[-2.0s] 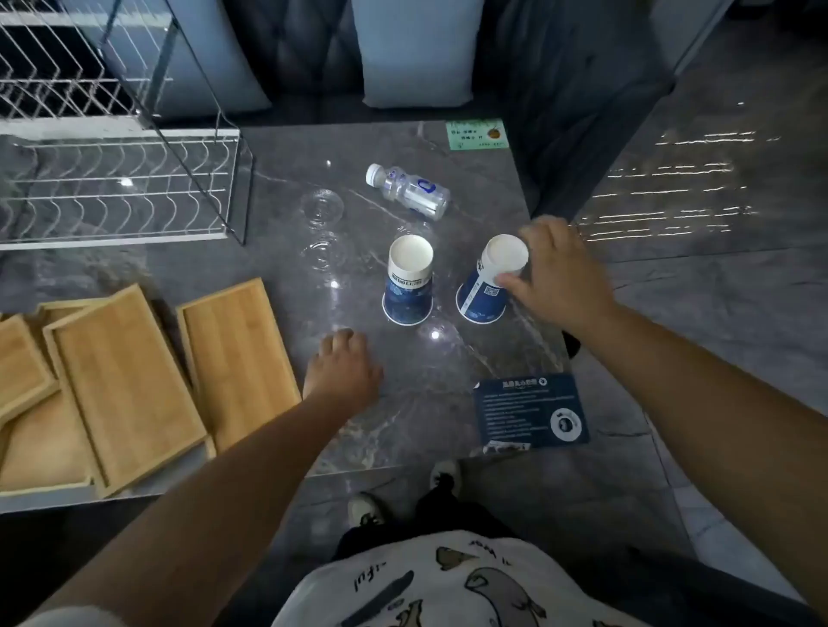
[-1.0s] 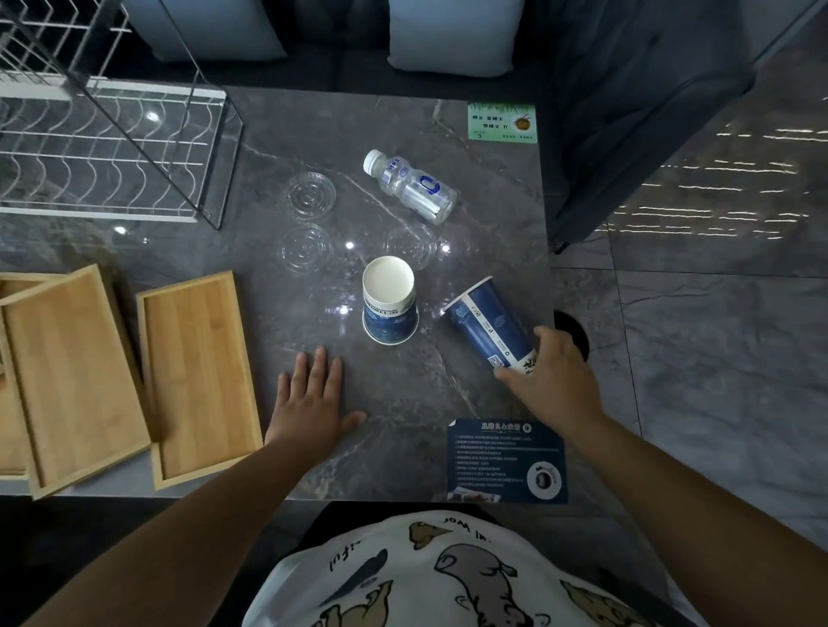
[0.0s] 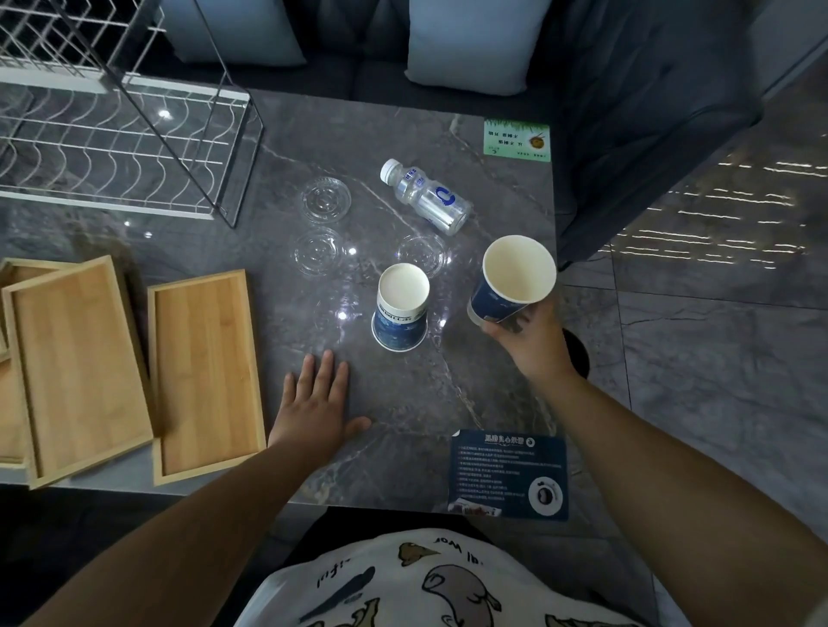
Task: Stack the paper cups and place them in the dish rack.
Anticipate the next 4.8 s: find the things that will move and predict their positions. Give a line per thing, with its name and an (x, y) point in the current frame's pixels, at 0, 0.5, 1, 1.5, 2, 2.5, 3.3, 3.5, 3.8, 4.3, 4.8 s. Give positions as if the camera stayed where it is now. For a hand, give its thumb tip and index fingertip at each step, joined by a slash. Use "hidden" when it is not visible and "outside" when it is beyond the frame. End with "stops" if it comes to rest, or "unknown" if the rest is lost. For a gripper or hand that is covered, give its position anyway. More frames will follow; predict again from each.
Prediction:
blue and white paper cup: (508, 284) (509, 282) (509, 282) (509, 282) (509, 282) (509, 282) (389, 283) (352, 284) (304, 279) stops
blue and white paper cup: (401, 308) (397, 310) (461, 379) (458, 383) (550, 232) (519, 273) (391, 254) (349, 254) (295, 248) (288, 247) (288, 247)
left hand: (368, 412)/(341, 358) (368, 411)/(340, 358) (370, 413)/(342, 359) (370, 412)/(341, 358) (370, 412)/(340, 358) (369, 412)/(340, 358) (368, 410)/(340, 356) (367, 411)/(339, 356) (365, 412)/(338, 359) (332, 419)/(316, 380) (161, 470)/(129, 423)
right hand: (482, 327)/(515, 281) (385, 328)/(405, 267) (478, 429)/(501, 380) (463, 409)/(498, 355) (530, 288)/(567, 220) (506, 315)/(565, 258) (384, 307)/(404, 266) (350, 309)/(366, 271) (303, 304)/(322, 266) (378, 357)/(387, 320) (230, 422)/(233, 368)

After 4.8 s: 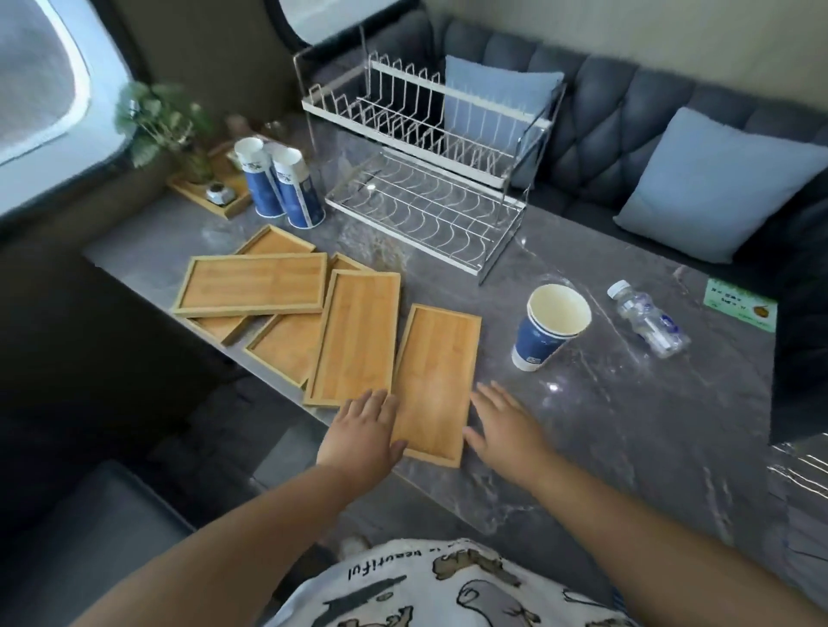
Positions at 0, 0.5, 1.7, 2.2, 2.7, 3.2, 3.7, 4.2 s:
blue and white paper cup: (298, 189) (298, 189) (286, 189) (294, 219) (289, 252) (315, 177) (320, 196) (257, 154)
left hand: (405, 434)/(394, 390) (307, 368)/(293, 331) (247, 292)/(257, 270) stops
right hand: (462, 424)/(472, 385) (347, 352)/(360, 320) (284, 175)/(288, 152) (299, 235)/(328, 228) (286, 282)/(326, 262) (307, 207)/(347, 190) (318, 235)/(354, 219) (239, 164)/(257, 130)

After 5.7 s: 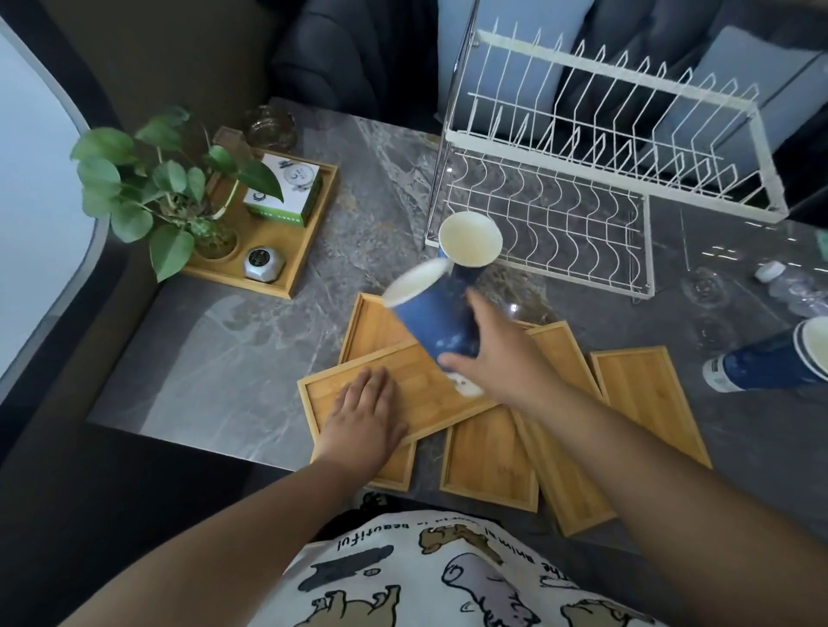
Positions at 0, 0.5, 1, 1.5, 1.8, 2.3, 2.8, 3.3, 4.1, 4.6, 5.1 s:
blue and white paper cup: (763, 362) (763, 362) (763, 362) (763, 362) (763, 362) (763, 362) (763, 362) (763, 362) (792, 272) (622, 61) (552, 113)
blue and white paper cup: (814, 349) (814, 349) (814, 349) (814, 349) (814, 349) (814, 349) (814, 349) (814, 349) outside (711, 78) (626, 122)
blue and white paper cup: (468, 248) (468, 248) (468, 248) (478, 261) (564, 273) outside outside outside outside (725, 80) (636, 123)
blue and white paper cup: (436, 321) (495, 206) (473, 241) (488, 233) (579, 240) outside outside outside outside (728, 80) (640, 125)
left hand: (405, 418)/(387, 373) (404, 417)/(388, 373) (405, 419)/(388, 374) (407, 418)/(390, 373) (419, 413)/(407, 366) (575, 419)/(571, 374) (575, 414)/(560, 373) (574, 416)/(562, 370) (581, 414)/(567, 369) stops
right hand: (436, 357)/(456, 290) (474, 255)/(504, 206) (455, 290)/(489, 242) (465, 276)/(497, 242) (538, 286)/(579, 254) (812, 329)/outside outside outside outside (717, 35)/(730, 44) (624, 99)/(619, 99)

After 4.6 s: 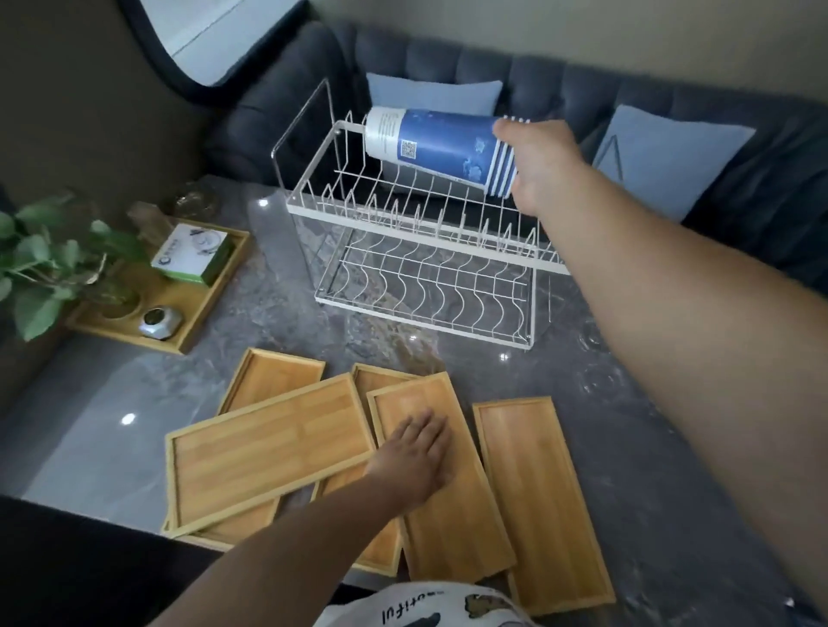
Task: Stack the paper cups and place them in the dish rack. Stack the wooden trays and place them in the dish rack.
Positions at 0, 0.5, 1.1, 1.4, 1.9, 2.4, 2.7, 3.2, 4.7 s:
blue and white paper cup: (432, 145) (403, 186) (400, 189) (403, 176) stops
blue and white paper cup: (499, 158) (459, 192) (462, 193) (464, 185) stops
blue and white paper cup: (507, 159) (466, 193) (469, 194) (471, 185) stops
blue and white paper cup: (515, 159) (475, 194) (476, 195) (478, 185) stops
rectangular wooden tray: (541, 499) (541, 499) (541, 499) (541, 499) (534, 498) (547, 505) (547, 507) (581, 495) (559, 509)
left hand: (449, 465)/(447, 420) (449, 467)/(449, 420) (448, 470)/(450, 423) (449, 469)/(451, 423) (442, 469)/(445, 428) (515, 496)/(504, 485) (517, 485)/(512, 491) (544, 460)/(543, 456) (495, 493)/(489, 493)
right hand: (485, 125)/(498, 132) (443, 174)/(449, 173) (458, 183)/(479, 185) (535, 234)/(531, 230) (581, 497)/(586, 508) (597, 507)/(597, 509) (593, 505)/(599, 523) (623, 491)/(624, 496) (601, 494)/(606, 506)

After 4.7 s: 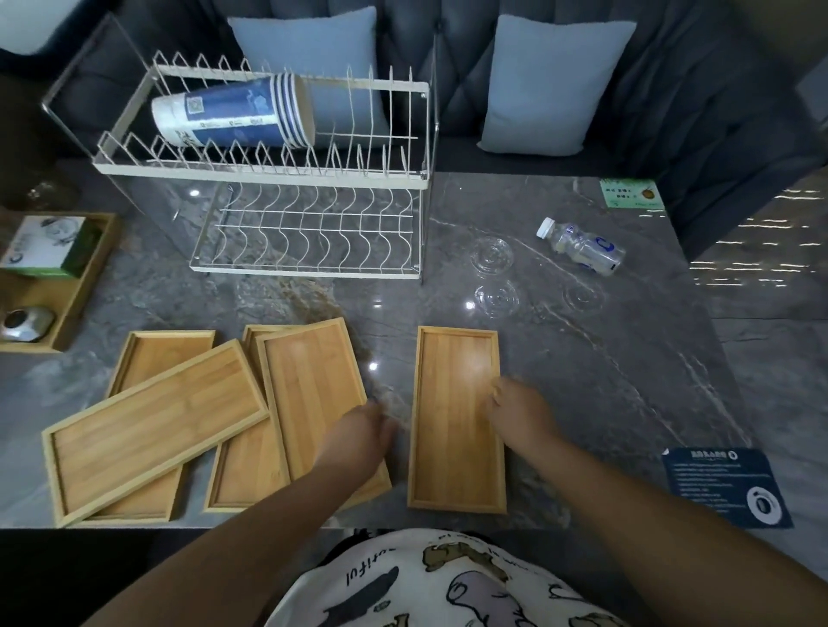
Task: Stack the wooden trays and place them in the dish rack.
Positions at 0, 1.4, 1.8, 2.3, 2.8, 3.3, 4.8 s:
rectangular wooden tray: (457, 418) (444, 491) hidden hidden hidden hidden hidden
rectangular wooden tray: (320, 407) (421, 410) (461, 422) (462, 417) (453, 415) (412, 388) (412, 379)
rectangular wooden tray: (246, 459) (246, 459) (246, 459) (246, 459) (246, 459) (246, 459) (251, 416)
left hand: (389, 415)/(387, 417) (354, 372)/(364, 373) (419, 397)/(416, 393) (423, 395)/(418, 407) (412, 403)/(409, 421) (374, 378)/(373, 396) (220, 433)/(226, 418)
right hand: (490, 395)/(496, 405) (471, 368)/(458, 368) (501, 411)/(498, 405) (499, 407)/(496, 413) (492, 407)/(491, 430) (452, 378)/(451, 397) (307, 425)/(313, 427)

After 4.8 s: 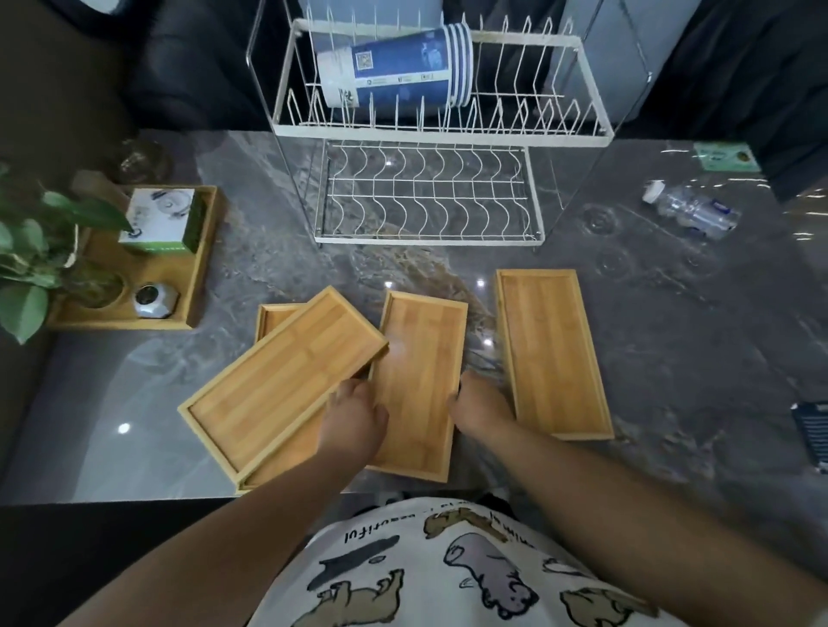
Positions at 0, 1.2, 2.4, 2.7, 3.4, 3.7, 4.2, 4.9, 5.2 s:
rectangular wooden tray: (417, 384) (504, 366) (559, 351) (544, 335) (539, 329) (541, 328) (539, 327) (529, 327) (529, 327)
left hand: (376, 403)/(370, 389) (453, 369)/(459, 372) (522, 381)/(516, 383) (505, 368)/(505, 365) (500, 362)/(504, 360) (501, 360)/(510, 364) (497, 355)/(499, 359) (332, 378)/(325, 359) (269, 366)/(258, 345)
right hand: (450, 392)/(455, 394) (542, 365)/(533, 363) (585, 371)/(577, 375) (571, 355)/(562, 362) (566, 350)/(557, 348) (569, 349)/(556, 349) (565, 349)/(554, 351) (406, 391)/(405, 408) (333, 399)/(340, 406)

